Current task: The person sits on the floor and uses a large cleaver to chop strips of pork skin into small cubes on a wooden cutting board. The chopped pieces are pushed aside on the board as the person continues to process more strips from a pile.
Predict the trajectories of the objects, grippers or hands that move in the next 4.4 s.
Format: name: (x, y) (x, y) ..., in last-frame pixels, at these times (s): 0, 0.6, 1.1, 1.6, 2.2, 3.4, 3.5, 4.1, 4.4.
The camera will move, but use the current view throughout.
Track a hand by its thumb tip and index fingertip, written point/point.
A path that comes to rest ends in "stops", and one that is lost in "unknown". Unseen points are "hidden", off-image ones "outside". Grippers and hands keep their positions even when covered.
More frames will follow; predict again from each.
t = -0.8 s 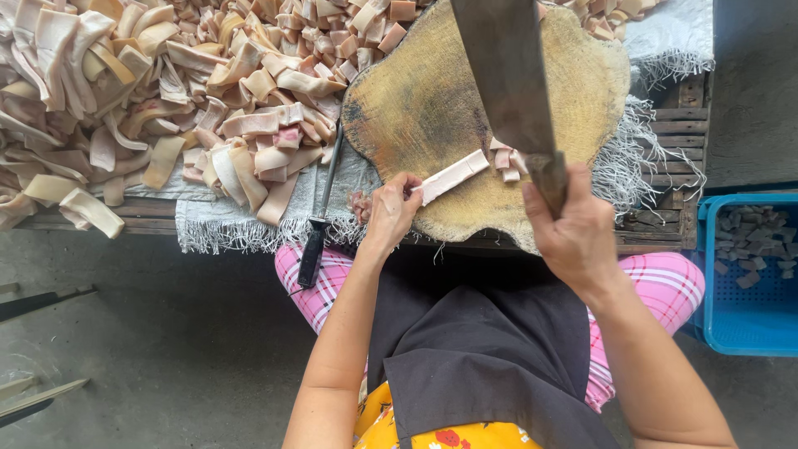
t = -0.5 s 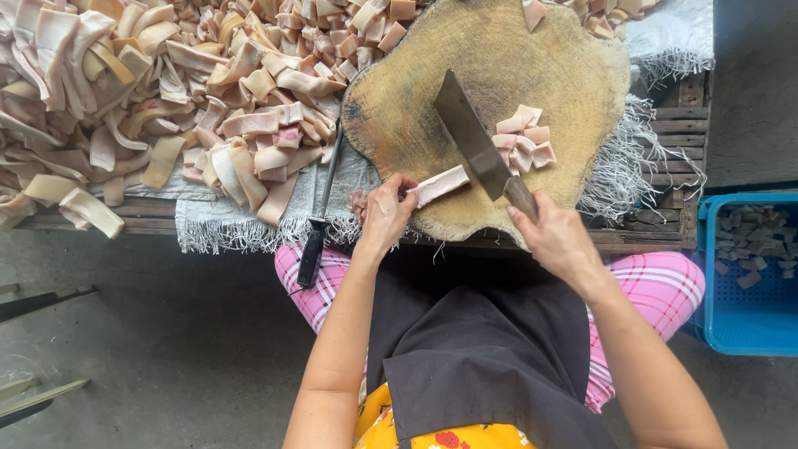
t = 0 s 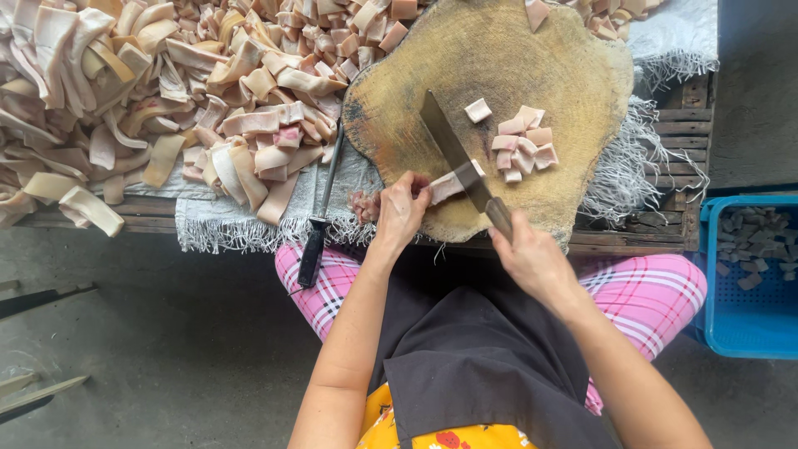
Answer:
large cleaver: (461, 162) (457, 163) (439, 181) (514, 155) (507, 149) (469, 162) (475, 154) (468, 159) (468, 117)
pinkish pork skin strip: (254, 122) (254, 122) (254, 122) (237, 118) (461, 187) (453, 185) (442, 185) stops
left hand: (427, 185)/(424, 178) (436, 182)/(434, 176) (311, 155)/(305, 147) (265, 121)/(261, 112) (431, 204)/(446, 182) (420, 192)/(417, 187) (420, 192)/(417, 187) (426, 182)/(425, 177) (426, 183)/(423, 171)
right hand: (494, 226)/(513, 216) (490, 224)/(509, 213) (484, 251)/(495, 235) (536, 226)/(557, 218) (529, 225)/(548, 218) (498, 235)/(516, 223) (505, 233)/(520, 227) (504, 233)/(518, 216) (500, 235)/(517, 211)

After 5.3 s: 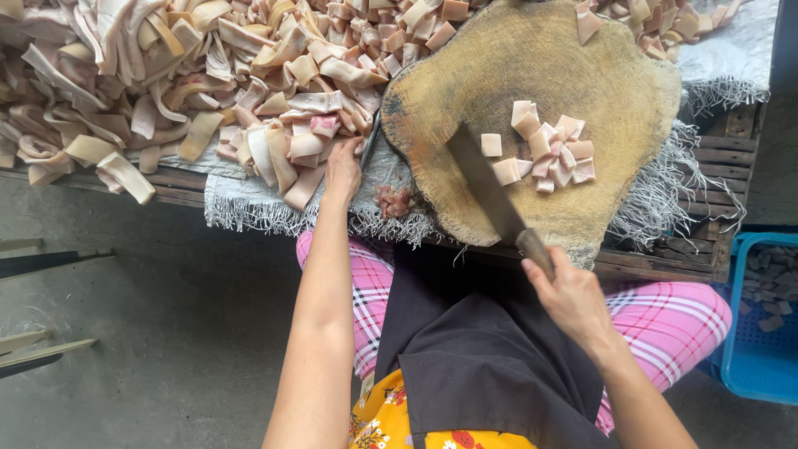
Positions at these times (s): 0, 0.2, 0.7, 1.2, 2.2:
large cleaver: (493, 193) (538, 175) stops
small heap of pork skin cubes: (552, 150) (574, 153) stops
left hand: (351, 156)/(358, 136) (365, 158)/(360, 133) (368, 149)/(357, 145) (377, 123)/(361, 108) (446, 112)/(443, 110)
right hand: (529, 261)/(542, 248) (557, 249)/(574, 247) (553, 247)/(573, 245) stops

